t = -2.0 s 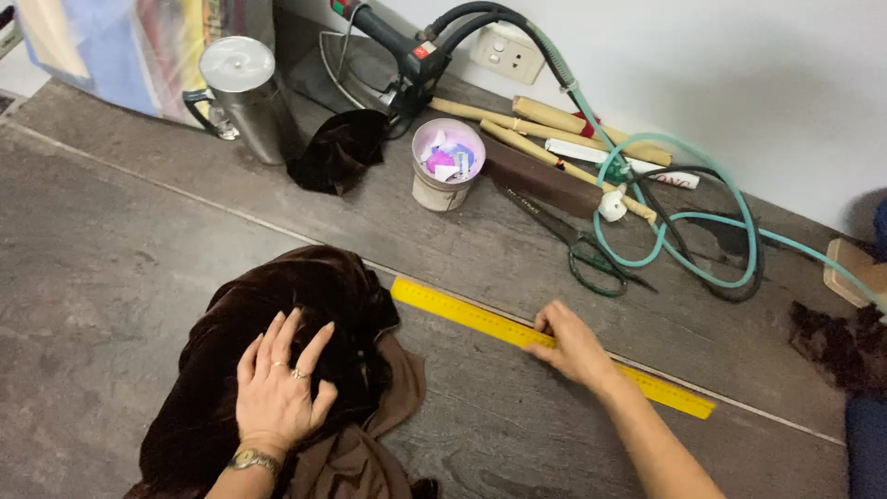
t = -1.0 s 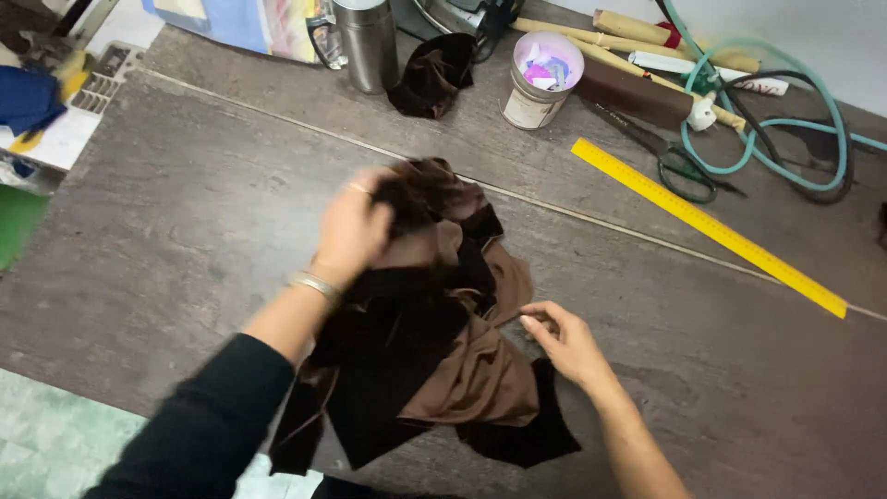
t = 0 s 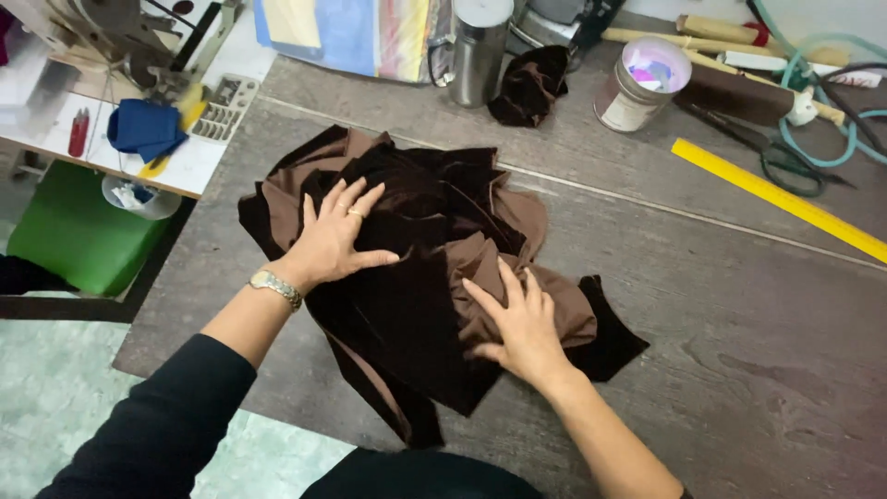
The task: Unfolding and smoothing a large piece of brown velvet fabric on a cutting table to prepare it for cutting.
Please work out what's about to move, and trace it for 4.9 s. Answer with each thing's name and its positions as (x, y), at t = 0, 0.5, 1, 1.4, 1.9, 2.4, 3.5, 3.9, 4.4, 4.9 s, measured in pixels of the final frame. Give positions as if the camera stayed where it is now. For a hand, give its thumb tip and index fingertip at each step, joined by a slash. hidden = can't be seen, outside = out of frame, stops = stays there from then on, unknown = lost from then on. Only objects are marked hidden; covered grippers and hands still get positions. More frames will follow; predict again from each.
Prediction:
large brown velvet fabric: (416, 277) (463, 255) (474, 256) (488, 252) (491, 150) (587, 144) (552, 224) (547, 221) (554, 214) (552, 221)
left hand: (398, 261)/(383, 186) (341, 280)/(348, 284) (466, 158)/(451, 122) (473, 168)/(471, 150) outside (339, 191)/(364, 75) (497, 338)/(497, 307) (442, 248)/(447, 212) (464, 237)/(469, 245) (481, 276)/(476, 273)
right hand: (477, 352)/(467, 280) (620, 325)/(608, 305) (537, 278)/(537, 264) (596, 280)/(586, 282) (484, 287)/(516, 193) (832, 219)/(833, 176) (544, 340)/(518, 315) (605, 301)/(591, 261) (676, 279)/(645, 245) (654, 286)/(631, 253)

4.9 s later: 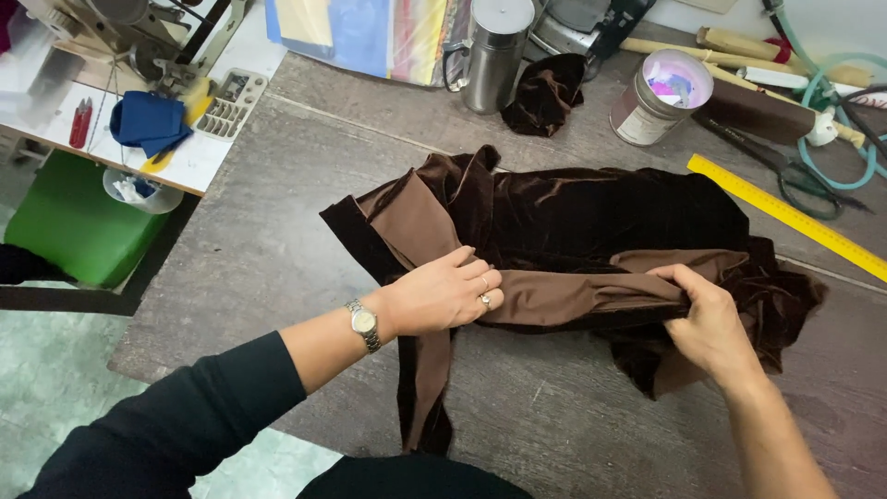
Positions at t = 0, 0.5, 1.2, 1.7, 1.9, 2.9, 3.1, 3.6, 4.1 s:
large brown velvet fabric: (568, 256) (565, 252) (566, 254) (564, 256) (567, 255) (556, 256) (537, 253) (546, 234) (544, 251)
left hand: (489, 303)/(484, 299) (543, 374)/(547, 317) (550, 335)/(552, 324) (571, 360)/(567, 351) (558, 356)/(561, 341) (406, 286)/(413, 281) (322, 194)/(327, 185) (373, 209)/(370, 206) (353, 176)/(360, 140)
right hand: (667, 319)/(645, 282) (596, 307)/(582, 281) (596, 318)/(587, 303) (623, 333)/(594, 317) (644, 344)/(607, 317) (662, 351)/(624, 309) (583, 371)/(566, 324) (741, 287)/(729, 262) (741, 321)/(717, 299)

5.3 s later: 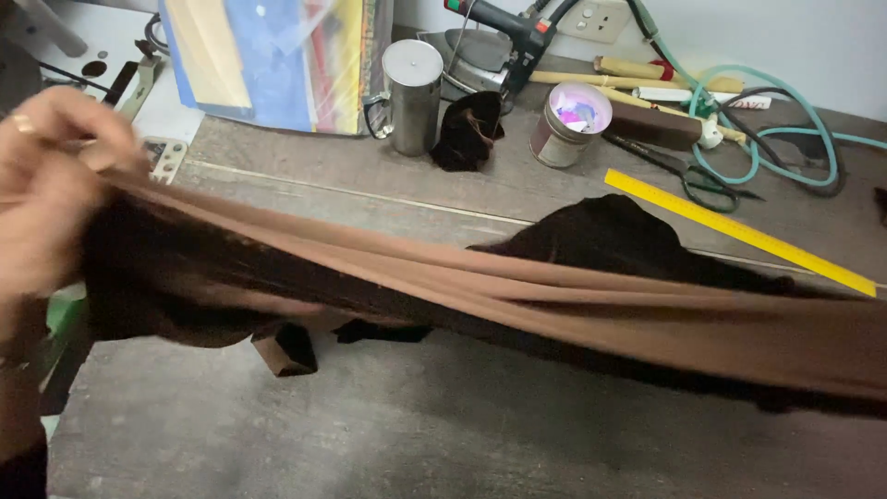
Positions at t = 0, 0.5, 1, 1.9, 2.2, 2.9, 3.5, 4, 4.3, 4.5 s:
large brown velvet fabric: (485, 298) (501, 317) (535, 170) (490, 261) (486, 260) (481, 295) (470, 290) (471, 295) (469, 287) (469, 287)
left hand: (160, 190)/(161, 170) (326, 292)/(335, 270) (183, 100)/(198, 74) (375, 328)/(368, 294) (331, 357)/(338, 324) (291, 367)/(300, 350) (286, 279)/(264, 248) (286, 277)/(264, 248) (351, 292)/(357, 260) (447, 360)/(448, 318)

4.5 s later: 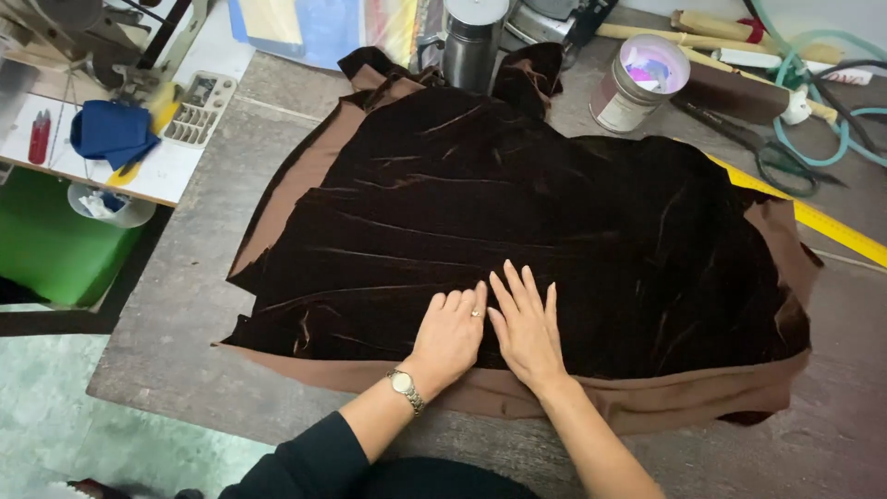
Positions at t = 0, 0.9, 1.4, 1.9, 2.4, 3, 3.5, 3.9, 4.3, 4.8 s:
large brown velvet fabric: (520, 256) (520, 256) (520, 256) (520, 256) (520, 256) (499, 220) (505, 228) (505, 227) (497, 227) (515, 230)
left hand: (480, 327)/(485, 285) (432, 293)/(437, 266) (430, 294)/(437, 265) (429, 295)/(437, 264) (438, 312)/(446, 274) (319, 234)/(327, 229) (410, 268)/(424, 247) (510, 284)/(518, 268) (544, 354)/(573, 324) (571, 325)/(573, 322)
right hand: (492, 310)/(491, 276) (464, 319)/(443, 283) (506, 324)/(488, 284) (488, 330)/(468, 287) (640, 298)/(642, 281) (774, 363)/(773, 358) (740, 316)/(734, 319) (705, 287)/(707, 285) (787, 357)/(782, 356) (650, 288)/(652, 289)

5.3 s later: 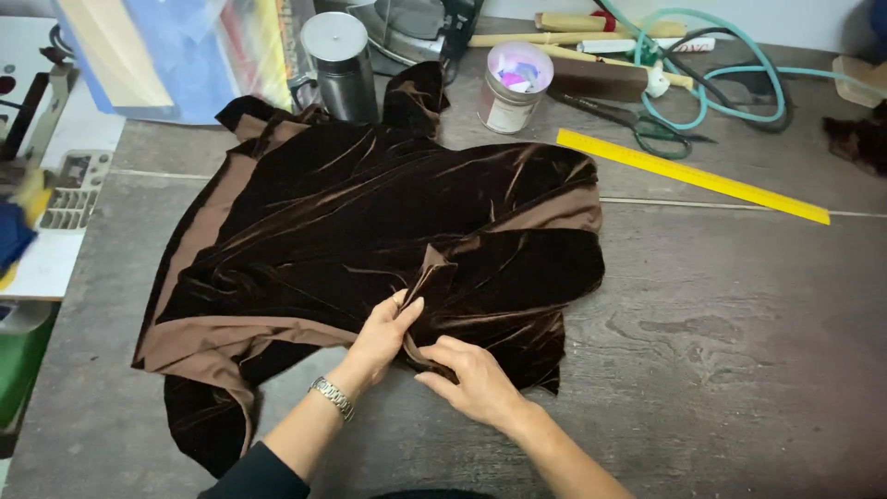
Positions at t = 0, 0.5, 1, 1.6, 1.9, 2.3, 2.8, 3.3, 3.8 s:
left hand: (423, 299)/(437, 292) (417, 301)/(408, 316) (417, 307)/(411, 315) (381, 292)/(397, 284) (370, 287)/(391, 278) (364, 288)/(384, 283) (370, 289)/(389, 283) (373, 294)/(391, 286) (430, 319)/(430, 287)
right hand: (419, 378)/(417, 357) (429, 383)/(428, 372) (431, 384)/(434, 375) (512, 308)/(498, 306) (542, 299)/(525, 303) (525, 304)/(517, 300) (519, 306)/(511, 302) (510, 312)/(505, 306) (448, 331)/(436, 265)

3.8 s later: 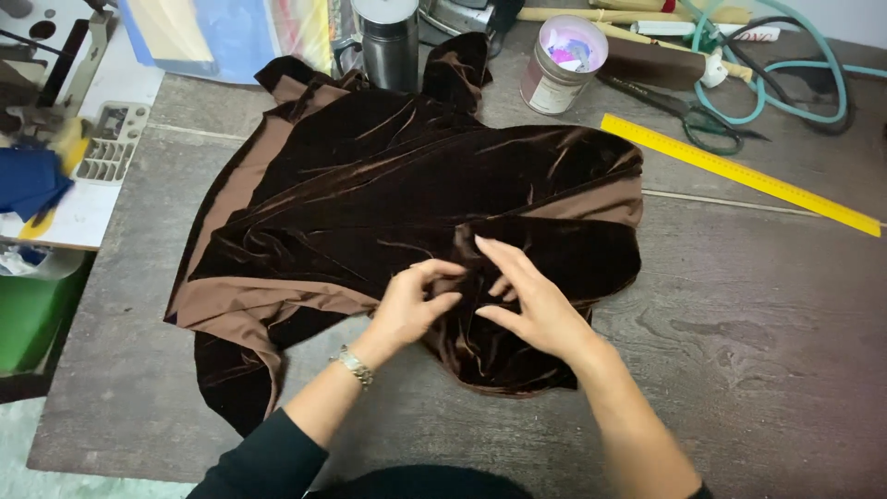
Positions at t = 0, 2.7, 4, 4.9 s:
large brown velvet fabric: (409, 222) (470, 291) (415, 304) (436, 303)
left hand: (461, 297)/(462, 266) (154, 255)/(153, 268) (144, 250)/(130, 250) (418, 229)/(428, 188)
right hand: (481, 311)/(474, 243) outside (673, 341)/(664, 350) (655, 188)/(652, 199)

